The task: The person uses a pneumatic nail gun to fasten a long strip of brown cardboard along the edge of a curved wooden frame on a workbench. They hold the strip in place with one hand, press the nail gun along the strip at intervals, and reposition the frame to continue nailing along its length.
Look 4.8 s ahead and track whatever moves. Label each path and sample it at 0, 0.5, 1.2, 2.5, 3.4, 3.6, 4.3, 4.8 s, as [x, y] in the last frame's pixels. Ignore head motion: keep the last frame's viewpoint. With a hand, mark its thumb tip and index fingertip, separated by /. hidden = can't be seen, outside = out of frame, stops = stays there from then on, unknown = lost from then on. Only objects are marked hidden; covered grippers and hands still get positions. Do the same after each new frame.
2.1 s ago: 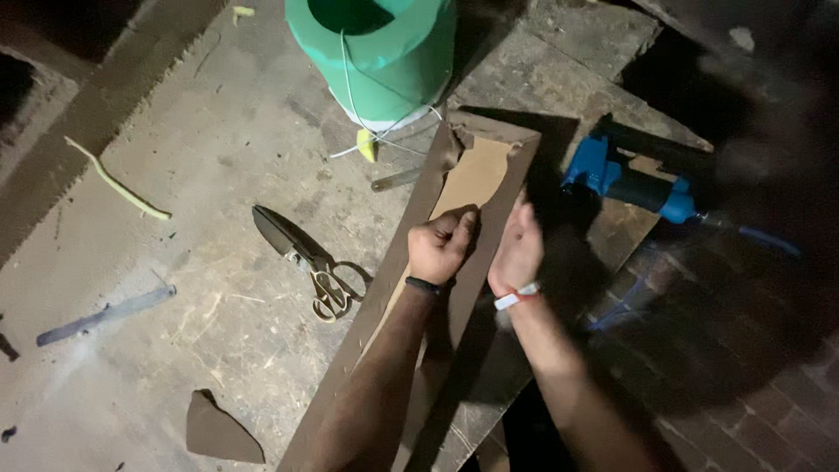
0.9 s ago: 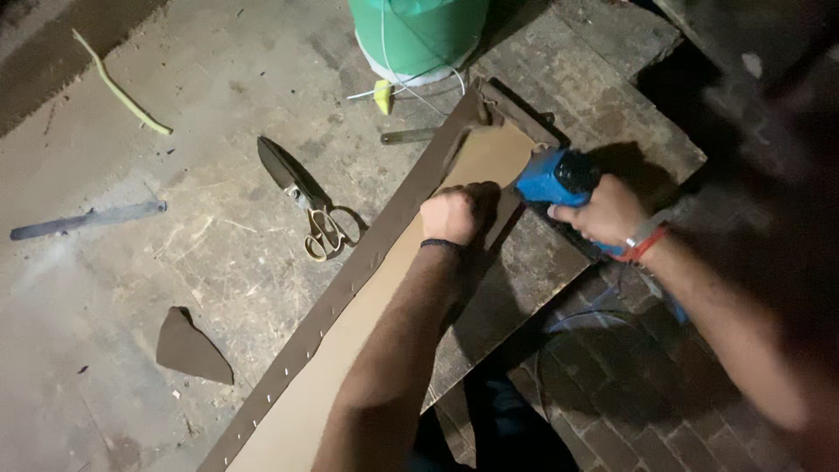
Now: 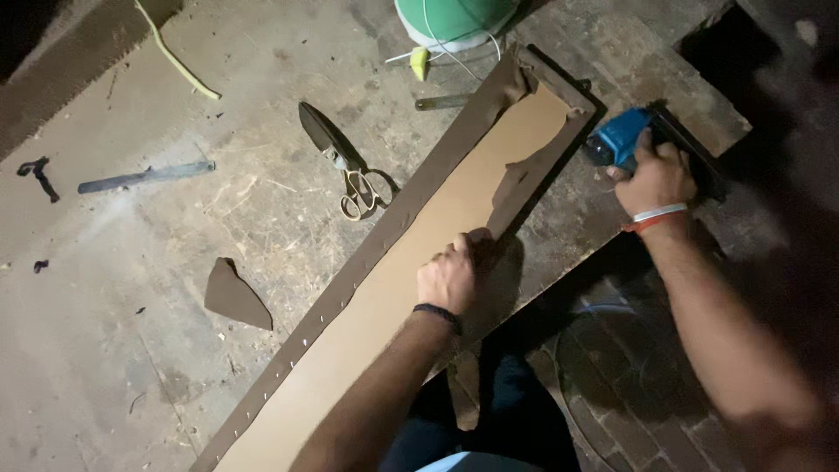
blue pneumatic nail gun: [632, 138] [610, 150] [635, 167] [551, 204] [526, 232] [513, 249] [579, 194] [578, 174]
long curved wooden panel with brown covering: [400, 265] [399, 265] [430, 245] [405, 273] [354, 347] [351, 349] [322, 382] [307, 383]
left hand: [471, 263]/[457, 247] [478, 253]/[477, 242] [483, 219]/[475, 229] [484, 217]/[482, 211] [449, 289]/[428, 280] [449, 287]/[432, 278] [394, 372]/[382, 353] [391, 371]/[375, 354]
right hand: [614, 171]/[646, 131] [604, 174]/[617, 124] [535, 228]/[513, 193] [550, 229]/[579, 225] [524, 250]/[550, 244] [518, 263]/[544, 252] [586, 213]/[597, 187] [579, 185]/[576, 140]

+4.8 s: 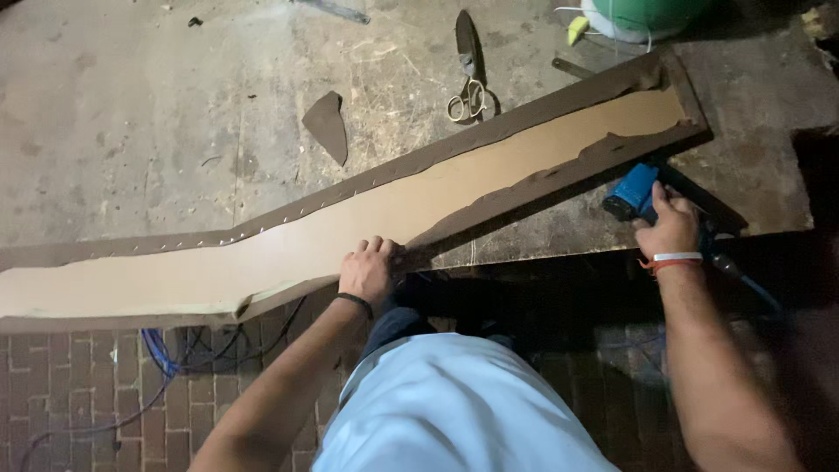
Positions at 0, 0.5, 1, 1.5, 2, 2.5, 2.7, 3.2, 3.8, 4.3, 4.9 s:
blue pneumatic nail gun: [645, 194] [663, 206] [663, 206] [663, 206] [663, 206] [644, 211] [575, 250] [501, 242] [573, 229] [622, 210] [639, 233]
long curved wooden panel with brown covering: [328, 239] [339, 195] [432, 184] [451, 196] [454, 201] [375, 223] [375, 226] [364, 234] [330, 246] [319, 222] [423, 211]
left hand: [394, 271]/[390, 252] [413, 198]/[401, 190] [470, 192]/[450, 194] [460, 212]/[439, 219] [464, 230]/[455, 230] [457, 235]/[453, 230] [458, 234]/[454, 229] [463, 232]/[462, 225] [411, 285]/[403, 264] [411, 232]/[399, 231] [419, 245]/[408, 246]
right hand: [633, 217]/[655, 176] [484, 206]/[492, 191] [480, 224]/[483, 190] [493, 245]/[492, 209] [546, 261]/[574, 249] [631, 249]/[685, 213] [566, 280]/[589, 288] [506, 277]/[521, 278] [562, 256]/[589, 261] [607, 234]/[636, 202] [488, 257]/[484, 223]

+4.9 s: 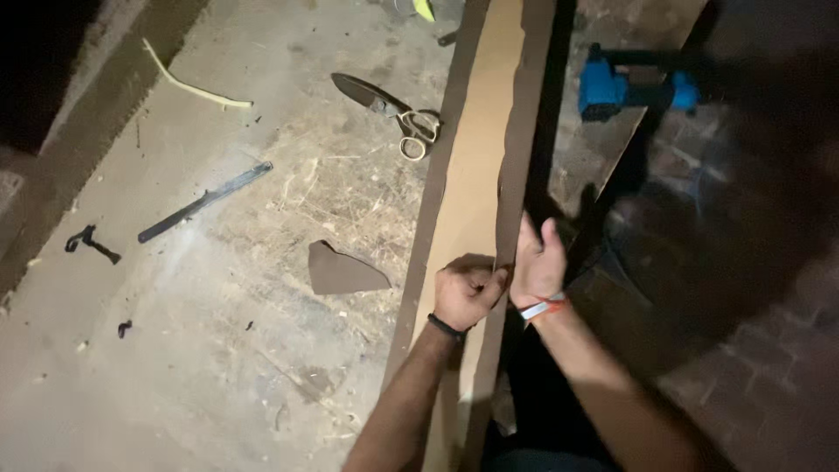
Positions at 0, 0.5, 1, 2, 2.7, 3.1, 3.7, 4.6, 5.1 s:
blue pneumatic nail gun: [632, 87] [632, 87] [595, 121] [567, 205] [616, 116] [616, 116] [616, 116] [556, 223] [547, 285]
long curved wooden panel with brown covering: [465, 249] [467, 259] [436, 312] [428, 345] [404, 349] [443, 283] [429, 356] [427, 362] [422, 352]
left hand: [503, 273]/[493, 285] [507, 269]/[500, 269] [496, 274]/[487, 270] [500, 305]/[481, 296] [481, 280]/[463, 301] [495, 275]/[483, 294] [499, 281]/[496, 275] [493, 280]/[482, 278] [487, 269]/[461, 258]
right hand: [551, 223]/[506, 207] [589, 156]/[613, 104] [587, 156]/[614, 140] [571, 229]/[591, 218] [535, 201]/[523, 177] [542, 232]/[490, 219] [606, 169]/[626, 108] [549, 238]/[564, 223] [547, 291]/[552, 269]

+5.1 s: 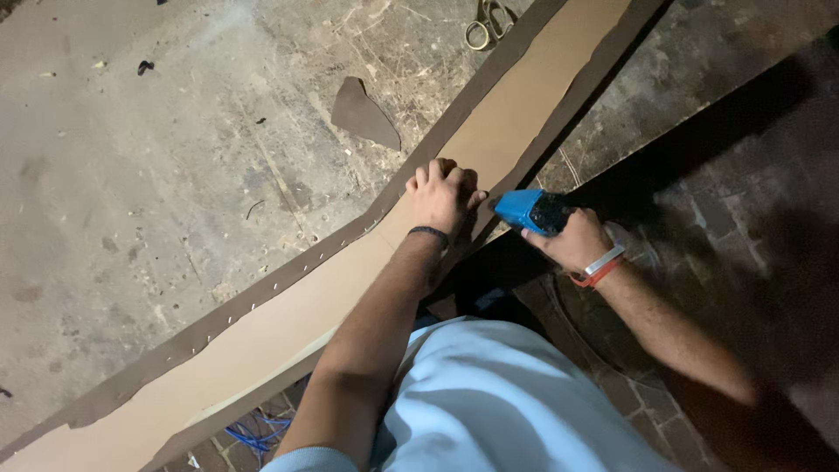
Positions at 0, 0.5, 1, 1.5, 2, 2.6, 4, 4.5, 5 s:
blue pneumatic nail gun: [532, 211] [494, 259] [491, 264] [583, 175] [588, 164] [590, 159] [388, 145] stops
long curved wooden panel with brown covering: [393, 236] [393, 238] [389, 246] [390, 248] [414, 208] [420, 192] [412, 234] [417, 227] [416, 227]
left hand: [484, 194]/[467, 174] [489, 193]/[470, 169] [409, 220]/[409, 208] [359, 335]/[346, 302] [378, 291]/[374, 278] [360, 293]/[354, 271] [404, 284]/[383, 290] [426, 289]/[405, 279] [419, 263]/[404, 269]
right hand: [524, 237]/[538, 223] [498, 276]/[513, 269] [500, 275]/[519, 269] [588, 203]/[597, 160] [584, 188]/[580, 146] [577, 181]/[577, 139] [477, 282]/[445, 245] [483, 282]/[446, 240] [483, 276]/[443, 235]

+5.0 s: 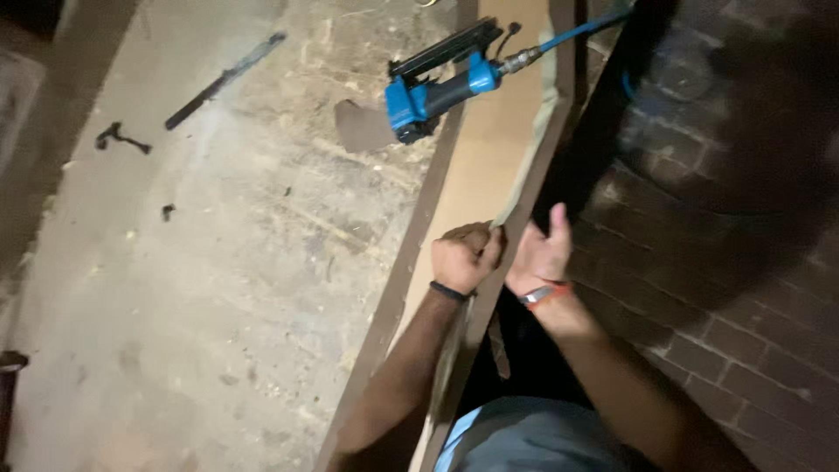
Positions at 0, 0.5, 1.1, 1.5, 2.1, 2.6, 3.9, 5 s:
blue pneumatic nail gun: [439, 89] [439, 89] [431, 115] [569, 226] [545, 261] [454, 165] [425, 146] [506, 233]
long curved wooden panel with brown covering: [472, 203] [475, 194] [484, 201] [480, 196] [468, 207] [452, 245] [447, 260] [453, 258]
left hand: [500, 230]/[488, 246] [508, 224]/[497, 240] [506, 225]/[495, 240] [504, 222]/[493, 238] [497, 215]/[487, 221] [472, 323]/[444, 326] [470, 300]/[455, 317] [467, 292]/[460, 307]
right hand: [564, 207]/[498, 197] [521, 185]/[518, 173] [481, 133]/[471, 105] [573, 250]/[580, 235] [557, 271]/[562, 261] [473, 177]/[441, 144] [553, 292]/[499, 249] [523, 248]/[524, 234]

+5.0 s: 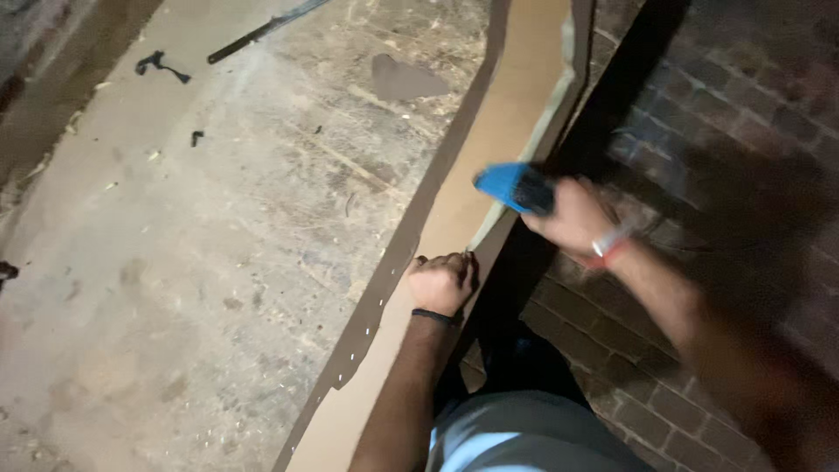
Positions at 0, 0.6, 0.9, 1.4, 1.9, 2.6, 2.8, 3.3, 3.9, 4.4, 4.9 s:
blue pneumatic nail gun: [518, 187] [522, 246] [514, 240] [382, 185] [398, 188] [398, 188] [398, 188] [392, 188] [519, 260] [487, 299] [393, 246]
long curved wooden panel with brown covering: [459, 223] [453, 225] [453, 227] [445, 242] [430, 263] [437, 265] [432, 258] [445, 258] [443, 255] [428, 267] [428, 283]
left hand: [470, 255]/[461, 270] [471, 250]/[458, 264] [462, 260]/[451, 265] [463, 324]/[437, 322] [455, 320]/[438, 323] [456, 304]/[443, 320] [459, 302]/[447, 312] [454, 299]/[445, 314] [448, 297]/[439, 312] [448, 290]/[438, 304] [429, 375]/[417, 372]
right hand: [527, 215]/[529, 205] [526, 275]/[534, 269] [518, 265]/[522, 247] [403, 197]/[376, 178] [509, 275]/[490, 261] [534, 300]/[489, 261] [503, 273]/[516, 238] [406, 205]/[390, 157] [527, 279]/[537, 270] [503, 310]/[520, 301] [417, 251]/[396, 215]

